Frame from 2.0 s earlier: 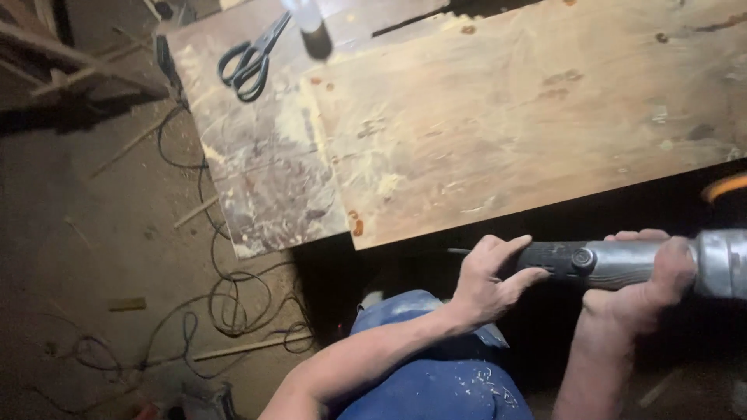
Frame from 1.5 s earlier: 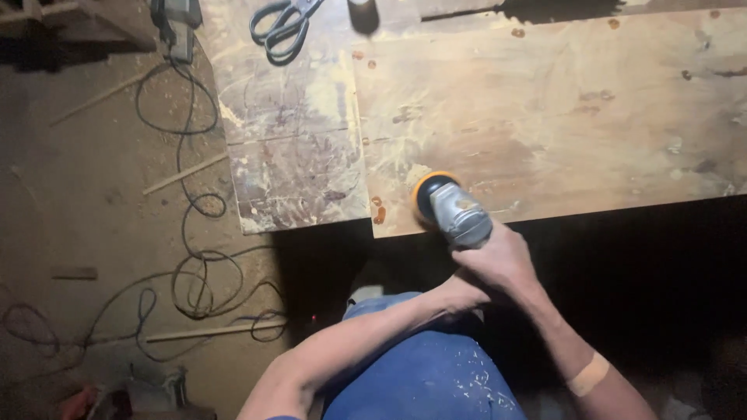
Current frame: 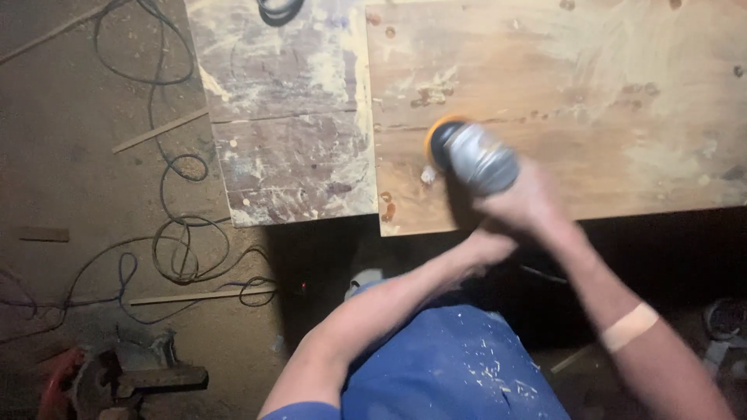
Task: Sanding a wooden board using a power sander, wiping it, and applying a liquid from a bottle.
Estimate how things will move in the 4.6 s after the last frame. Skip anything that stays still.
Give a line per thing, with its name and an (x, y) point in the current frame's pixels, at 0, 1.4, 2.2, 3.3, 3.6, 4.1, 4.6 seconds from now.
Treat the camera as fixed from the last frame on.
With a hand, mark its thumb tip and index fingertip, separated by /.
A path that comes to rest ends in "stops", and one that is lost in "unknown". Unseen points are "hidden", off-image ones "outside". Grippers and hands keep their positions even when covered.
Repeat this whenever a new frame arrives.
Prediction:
gray power sander with orange disc: (486, 166) (440, 201) (480, 109) (489, 85) (454, 148) (444, 134) (439, 30)
left hand: (539, 238)/(537, 216) (485, 273)/(485, 256) (525, 194)/(528, 180) (537, 182)/(527, 164) (494, 257)/(503, 237) (504, 221)/(511, 214) (486, 162)/(497, 134)
right hand: (465, 201)/(489, 179) (441, 226)/(455, 213) (448, 148)/(479, 123) (453, 127)/(489, 97) (440, 167)/(458, 145) (424, 145)/(444, 124) (416, 72)/(441, 40)

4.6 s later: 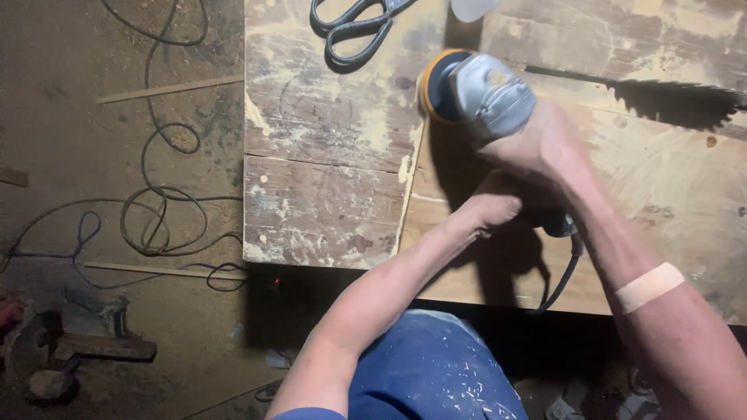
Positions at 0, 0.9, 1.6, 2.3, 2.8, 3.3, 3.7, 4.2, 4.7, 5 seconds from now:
gray power sander with orange disc: (497, 105) (462, 212) (552, 236) outside (685, 243) (584, 235) (515, 209) (658, 166) outside outside
rectangular wooden board: (595, 204) (595, 204) (595, 204) (600, 214) (615, 206) (612, 205) (616, 209) (612, 209) (602, 204) (611, 208)
left hand: (504, 231)/(520, 208) (484, 306)/(492, 293) (558, 328)/(545, 318) (435, 230)/(420, 218) (435, 234)/(416, 218) (419, 231)/(411, 220) (420, 231)/(412, 222) (429, 232)/(412, 223) (425, 232)/(411, 225) (425, 228)/(416, 222)
right hand: (476, 156)/(503, 125) (446, 256)/(470, 231) (545, 272)/(567, 257) (741, 268)/(742, 270) (657, 259)/(662, 265) (563, 260)/(580, 253) (508, 237)/(519, 221) (634, 193)/(637, 192) (726, 201)/(723, 193) (740, 201)/(736, 198)

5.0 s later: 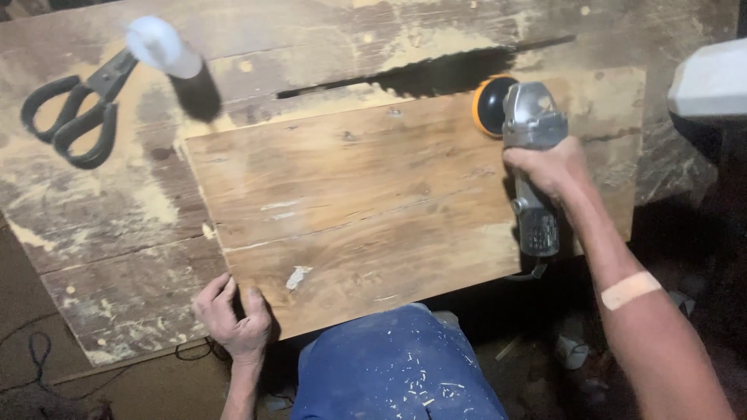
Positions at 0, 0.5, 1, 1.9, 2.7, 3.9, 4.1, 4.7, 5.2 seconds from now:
gray power sander with orange disc: (535, 133) (378, 145) (324, 168) (622, 162) (656, 161) (677, 113) (662, 104) (663, 92) (576, 188)
rectangular wooden board: (426, 196) (402, 205) (406, 210) (421, 190) (420, 179) (405, 181) (405, 181) (403, 180) (418, 172)
left hand: (245, 284)/(234, 281) (248, 283)/(234, 280) (254, 295)/(231, 284) (262, 281)/(229, 275) (271, 275)/(236, 270) (255, 282)/(218, 274) (257, 279)/(220, 272) (255, 284)/(223, 273) (257, 279)/(233, 273)
right hand: (509, 161)/(513, 156) (350, 189)/(386, 170) (326, 210)/(343, 189) (594, 185)/(599, 172) (629, 180)/(634, 175) (649, 134)/(653, 127) (634, 126)/(635, 120) (636, 116)/(640, 114) (558, 210)/(577, 198)

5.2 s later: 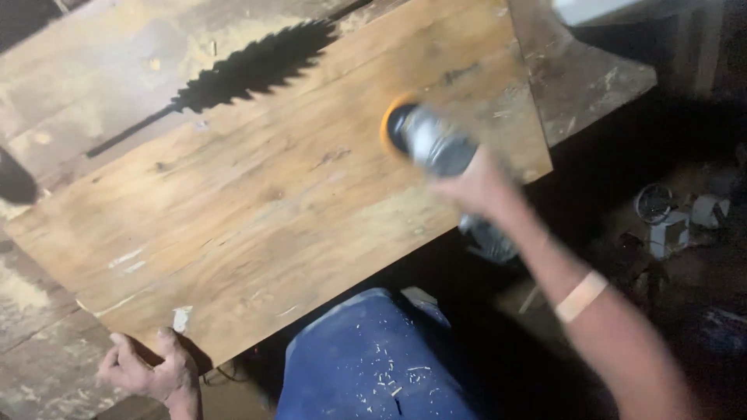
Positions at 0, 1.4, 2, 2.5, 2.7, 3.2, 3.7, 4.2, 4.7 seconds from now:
gray power sander with orange disc: (444, 152) (474, 245) (536, 215) (385, 269) (304, 313) (430, 252) (268, 311) (337, 199) (355, 173)
rectangular wooden board: (298, 175) (296, 179) (291, 181) (304, 192) (290, 198) (312, 184) (311, 222) (289, 255) (305, 251)
left hand: (151, 332)/(116, 335) (159, 329)/(113, 335) (157, 326)/(110, 335) (128, 357)/(99, 347) (125, 364)/(105, 350) (221, 345)/(232, 350) (265, 380)/(253, 371) (223, 404)/(234, 412) (237, 408)/(243, 404)
right hand: (423, 184)/(456, 160) (457, 276)/(468, 271) (512, 231)/(520, 227) (369, 313)/(399, 280) (302, 353)/(330, 314) (417, 282)/(432, 262) (277, 342)/(277, 306) (331, 239)/(338, 210) (345, 203)/(349, 189)

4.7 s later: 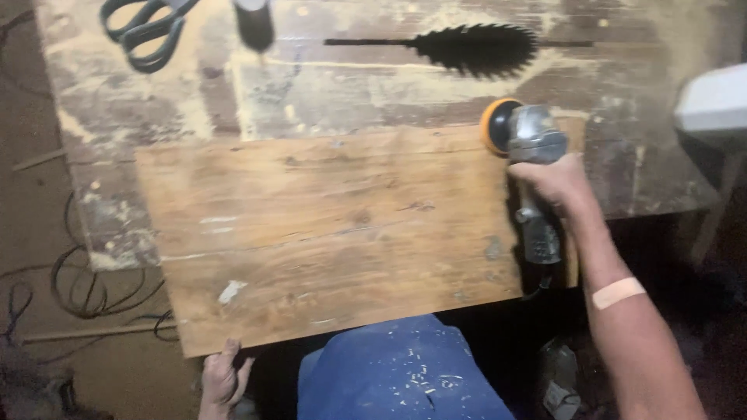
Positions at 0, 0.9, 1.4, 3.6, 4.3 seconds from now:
gray power sander with orange disc: (537, 149) (333, 166) (567, 173) hidden (560, 353)
rectangular wooden board: (368, 228) (368, 225) (352, 225) (437, 167) (446, 197)
left hand: (242, 346)/(248, 346) (241, 332)/(229, 363) (239, 342)/(235, 337) (330, 103)/(321, 102) (362, 138)/(364, 121)
right hand: (513, 171)/(518, 162) (336, 203)/(352, 191) (539, 193)/(542, 193) unknown

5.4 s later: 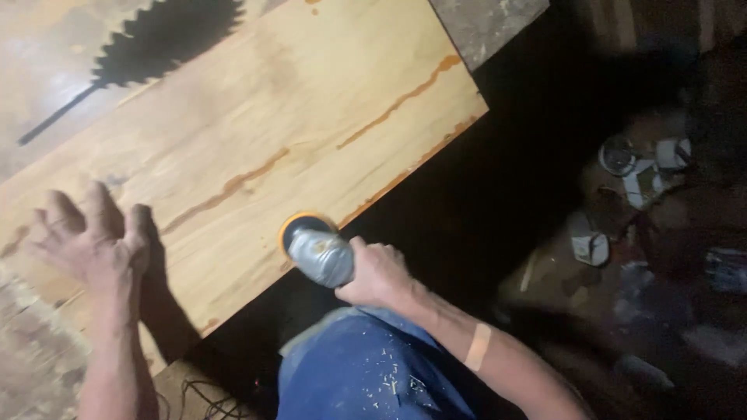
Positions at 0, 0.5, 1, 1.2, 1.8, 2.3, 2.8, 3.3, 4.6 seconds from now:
gray power sander with orange disc: (324, 257) (495, 142) (457, 167) (408, 202) (377, 220) (512, 126) (340, 240) (341, 254) (187, 365)
rectangular wooden board: (257, 163) (262, 156) (272, 154) (262, 160) (255, 163) (266, 162) (253, 173) (213, 200) (191, 236)
left hand: (134, 207)/(99, 188) (127, 211)/(93, 187) (136, 204)/(107, 195) (135, 201)/(102, 178) (135, 215)/(98, 195) (140, 213)/(98, 196) (113, 220)/(95, 195) (95, 236)/(70, 213) (84, 231)/(73, 225)
right hand: (343, 285)/(357, 257) (481, 164)/(486, 166) (444, 193)/(457, 196) (396, 231)/(415, 233) (372, 252)/(391, 241) (491, 150)/(499, 145) (331, 273)/(355, 249) (326, 278)/(337, 275) (178, 408)/(215, 372)

